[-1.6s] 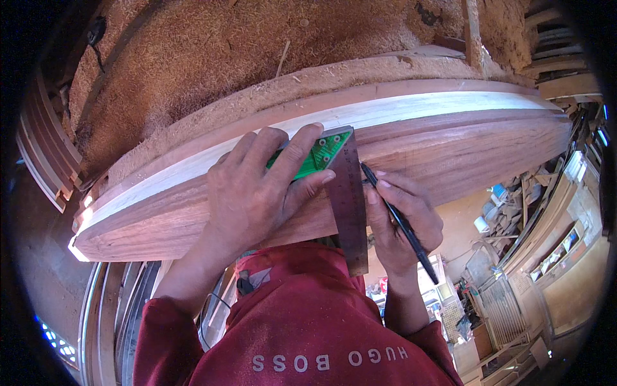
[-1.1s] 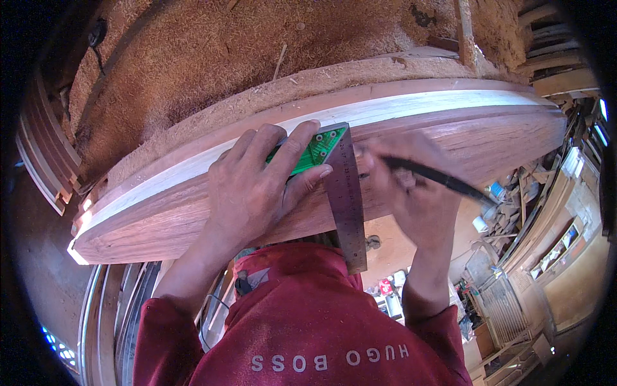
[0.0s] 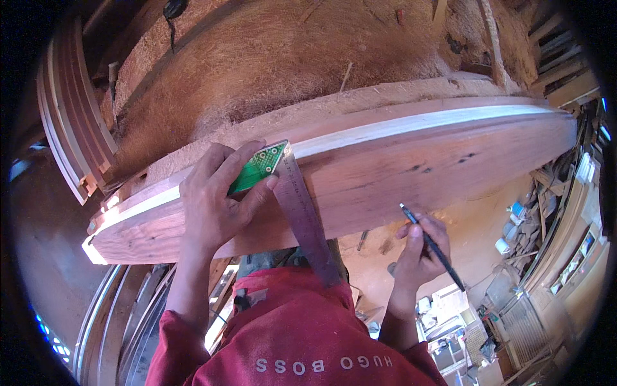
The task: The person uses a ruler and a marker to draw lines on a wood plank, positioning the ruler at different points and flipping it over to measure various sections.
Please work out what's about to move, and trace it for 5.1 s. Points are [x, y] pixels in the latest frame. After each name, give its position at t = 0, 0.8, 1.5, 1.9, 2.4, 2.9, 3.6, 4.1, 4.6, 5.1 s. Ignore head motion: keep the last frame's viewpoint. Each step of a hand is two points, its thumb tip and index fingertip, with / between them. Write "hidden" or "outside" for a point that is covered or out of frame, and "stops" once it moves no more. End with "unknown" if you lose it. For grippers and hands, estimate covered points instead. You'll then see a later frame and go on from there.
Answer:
metal try square ruler with green handle: [292, 190] [304, 193] [314, 196] [310, 197] [299, 198] [307, 195] [309, 194] [308, 194] [308, 196] [299, 198]
black marker pen: [433, 246] [367, 232] [374, 233] [374, 231] [337, 197] [420, 225] [358, 234] [355, 232] [376, 235] [376, 228]
left hand: [269, 179]/[257, 145] [286, 198]/[278, 153] [289, 195]/[282, 151] [284, 194]/[278, 151] [281, 194]/[271, 153] [289, 193]/[281, 149] [290, 199]/[282, 153] [290, 197]/[282, 153] [290, 194]/[280, 152] [280, 196]/[271, 155]
right hand: [413, 227]/[421, 220] [340, 211]/[350, 203] [348, 211]/[356, 203] [349, 208]/[358, 200] [324, 178]/[326, 171] [403, 190]/[418, 168] [334, 214]/[344, 210] [333, 213]/[340, 207] [339, 219]/[343, 208] [352, 208]/[365, 202]

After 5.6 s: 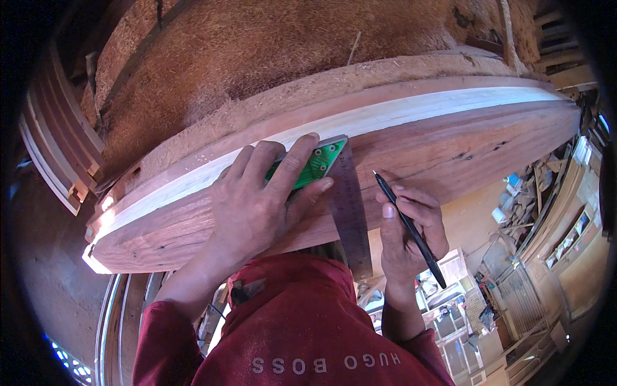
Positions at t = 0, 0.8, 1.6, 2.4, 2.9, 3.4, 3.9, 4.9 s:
metal try square ruler with green handle: [345, 186] [344, 186] [293, 207] [287, 196] [291, 203] stops
black marker pen: [410, 227] [398, 226] [445, 231] [365, 257] [362, 252] [356, 242] [350, 241] [354, 267]
left hand: [318, 187]/[309, 139] [319, 188]/[308, 139] [273, 206]/[247, 170] [263, 195]/[248, 153] [271, 202]/[256, 158] [275, 203]/[262, 155] stops
right hand: [387, 207]/[398, 200] [371, 206]/[384, 202] [423, 205]/[434, 199] [341, 235]/[352, 226] [340, 231]/[349, 220] [334, 219]/[340, 212] [327, 219]/[333, 212] [326, 237]/[332, 232]

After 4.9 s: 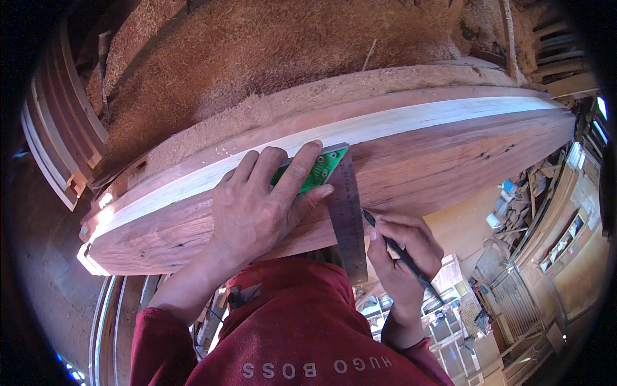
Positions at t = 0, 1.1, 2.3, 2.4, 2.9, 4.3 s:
metal try square ruler with green handle: [343, 195] [352, 190] [350, 190] [350, 190] [343, 282] hidden
black marker pen: [401, 254] [418, 226] [407, 255] [425, 205] [485, 251] [477, 147]
left hand: [319, 195]/[313, 145] [327, 193]/[322, 141] [325, 191]/[318, 143] [326, 188]/[320, 141] [326, 276]/[331, 272] [205, 259]/[208, 260]
right hand: [372, 228]/[381, 221] [384, 202]/[396, 193] [382, 235]/[389, 228] [380, 202]/[386, 191] [473, 237]/[472, 228] [450, 151]/[451, 142]

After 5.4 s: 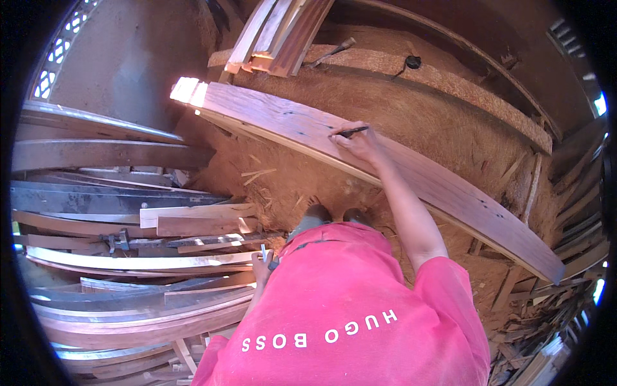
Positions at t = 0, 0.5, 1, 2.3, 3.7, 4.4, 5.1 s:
metal try square ruler with green handle: [264, 255] [233, 230] [198, 148] [210, 99] [203, 101] [203, 101] [198, 112]
black marker pen: [350, 132] [427, 138] [246, 120] [210, 83] [199, 82] [202, 84] [181, 72]
left hand: [270, 251]/[261, 256] [231, 226]/[233, 231] [213, 149]/[211, 152] [183, 118]/[188, 126] [183, 113]/[182, 122] [182, 112]/[182, 123] [188, 118]/[185, 130]
right hand: [334, 138]/[335, 135] [405, 124]/[408, 125] [239, 130]/[240, 128] [206, 87]/[209, 85] [193, 88]/[196, 85] [197, 89]/[199, 87] [176, 75]/[180, 78]

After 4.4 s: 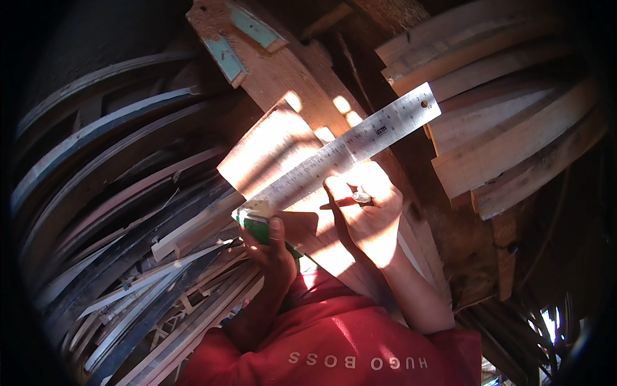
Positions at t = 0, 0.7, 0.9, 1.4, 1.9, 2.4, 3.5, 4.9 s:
metal try square ruler with green handle: [318, 167] [295, 183] [298, 178] [304, 180] [376, 134] [317, 169] [347, 205] [340, 198]
black marker pen: [355, 194] [318, 155] [254, 175] [311, 149] [244, 194] [476, 136] [416, 229] [368, 234]
left hand: [273, 220]/[258, 208] [279, 219]/[258, 209] [280, 222]/[258, 205] [286, 217]/[271, 204] [286, 216]/[271, 203] [285, 216]/[270, 206] [307, 253]/[293, 239] [305, 252]/[292, 238]
right hand: [333, 187]/[340, 186] [294, 168]/[301, 168] [246, 197]/[251, 184] [297, 170]/[293, 164] [250, 205]/[242, 199] [427, 130]/[428, 133] [397, 235]/[399, 224] [370, 240]/[374, 226]

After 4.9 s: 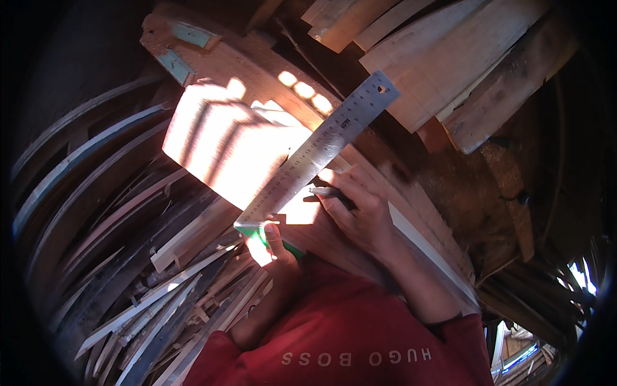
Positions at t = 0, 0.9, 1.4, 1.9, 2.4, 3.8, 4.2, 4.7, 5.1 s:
metal try square ruler with green handle: [301, 166] [304, 176] [299, 176] [301, 175] [309, 172] [304, 174] [300, 179] [307, 173] [305, 174]
black marker pen: [323, 191] [330, 189] [332, 186] [332, 185] [417, 179] [356, 150] [309, 149] [304, 134] [296, 144]
left hand: [273, 227]/[261, 217] [276, 221]/[263, 212] [274, 218]/[259, 212] [275, 219]/[260, 214] [279, 222]/[260, 215] [280, 236]/[287, 222] [271, 233]/[281, 222] [269, 233]/[284, 221] [268, 230]/[287, 223]
right hand: [329, 197]/[327, 180] [333, 192]/[332, 181] [334, 190]/[332, 182] [333, 191]/[331, 179] [378, 170]/[371, 160] [349, 142]/[341, 137] [277, 155]/[286, 155] [269, 144]/[279, 143] [268, 157]/[274, 154]

